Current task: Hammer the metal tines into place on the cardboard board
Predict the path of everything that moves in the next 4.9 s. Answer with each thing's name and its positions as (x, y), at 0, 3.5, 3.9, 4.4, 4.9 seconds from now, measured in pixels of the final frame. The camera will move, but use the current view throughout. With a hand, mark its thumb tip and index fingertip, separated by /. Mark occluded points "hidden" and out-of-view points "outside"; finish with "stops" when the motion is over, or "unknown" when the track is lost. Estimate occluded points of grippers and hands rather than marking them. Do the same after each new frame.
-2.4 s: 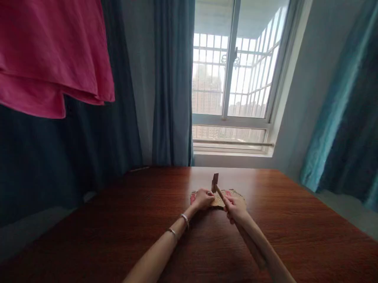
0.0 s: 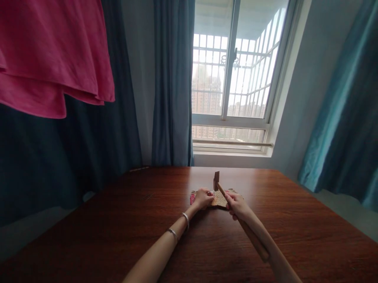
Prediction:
left hand: (213, 197)/(213, 198) (193, 200)/(194, 183) (156, 188)/(159, 186) (140, 198)/(141, 202) (143, 198)/(145, 201)

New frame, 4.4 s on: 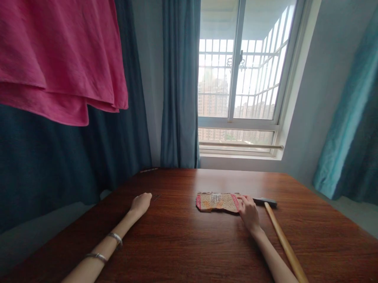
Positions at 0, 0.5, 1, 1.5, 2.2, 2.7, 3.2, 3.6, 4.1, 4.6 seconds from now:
thin metal tine: hidden hidden (167, 188) (215, 207) (222, 194) (220, 196) stops
left hand: (149, 198)/(149, 202) (152, 198)/(153, 201) (164, 192)/(164, 195) (218, 212)/(219, 217) (218, 201)/(216, 189) (218, 201)/(220, 196) (220, 198)/(220, 196) stops
right hand: (242, 202)/(236, 198) (240, 202)/(235, 199) (236, 201)/(231, 199) (216, 207)/(213, 209) (223, 192)/(222, 191) (223, 194)/(220, 195) (223, 195)/(219, 196) (222, 195)/(219, 196) (222, 195)/(219, 196) (225, 195)/(223, 193)

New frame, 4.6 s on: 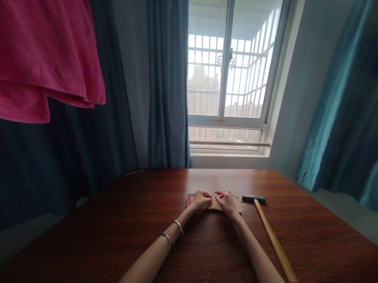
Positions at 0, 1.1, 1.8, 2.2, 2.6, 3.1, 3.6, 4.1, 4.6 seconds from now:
wooden-handled hammer: (267, 224) (254, 208) (231, 212) stops
right hand: (217, 195)/(214, 193) (247, 193)/(247, 195) (222, 194)/(220, 196) stops

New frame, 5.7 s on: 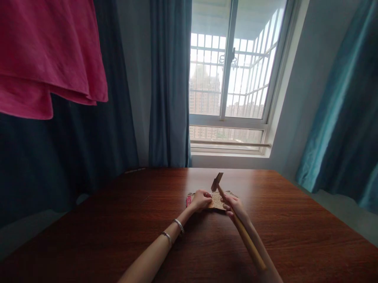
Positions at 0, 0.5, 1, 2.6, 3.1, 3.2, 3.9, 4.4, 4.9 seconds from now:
wooden-handled hammer: (232, 212) (231, 213) (233, 212) (233, 212) (238, 211) (242, 211) (257, 214) (256, 218) (256, 219)
left hand: (210, 199)/(212, 200) (211, 199)/(212, 199) (211, 199)/(212, 200) (211, 199)/(212, 199) (211, 196)/(210, 185) (210, 199)/(209, 184) (200, 217)/(201, 194) stops
right hand: (223, 194)/(222, 197) (223, 194)/(222, 199) (224, 194)/(223, 197) (224, 194)/(223, 197) (234, 194)/(237, 199) (237, 195)/(242, 202) (247, 197)/(243, 197) (251, 208)/(253, 214) (251, 208)/(253, 211)

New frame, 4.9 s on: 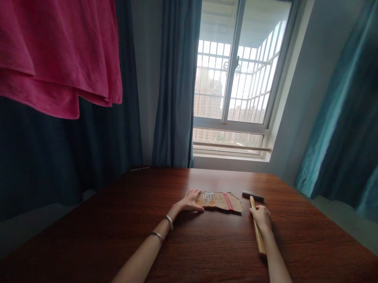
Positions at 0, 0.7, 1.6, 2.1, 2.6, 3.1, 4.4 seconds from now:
thin metal tine: hidden hidden (179, 192) (210, 214) (216, 208) (218, 193) (216, 195)
left hand: (203, 213)/(203, 192) (156, 191)/(158, 189) (179, 194)/(179, 195) (211, 214)/(209, 216) (215, 206)/(214, 208) (212, 191)/(211, 184) (215, 196)/(215, 193)
right hand: (251, 208)/(253, 211) (252, 202)/(255, 205) (233, 201)/(230, 199) (212, 213)/(210, 213) (218, 205)/(217, 207) (219, 192)/(218, 192) (217, 195)/(214, 195)

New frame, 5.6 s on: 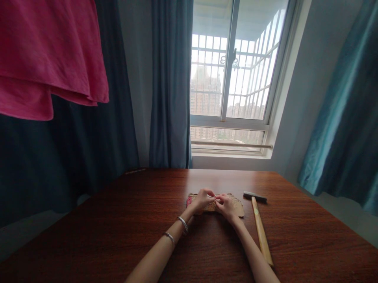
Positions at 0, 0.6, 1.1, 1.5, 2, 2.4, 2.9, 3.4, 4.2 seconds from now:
wooden-handled hammer: (258, 220) (259, 223) (261, 222) (262, 221) (239, 217) (237, 213) (235, 216) (234, 218) (236, 215)
right hand: (218, 200)/(215, 199) (255, 219)/(257, 221) unknown

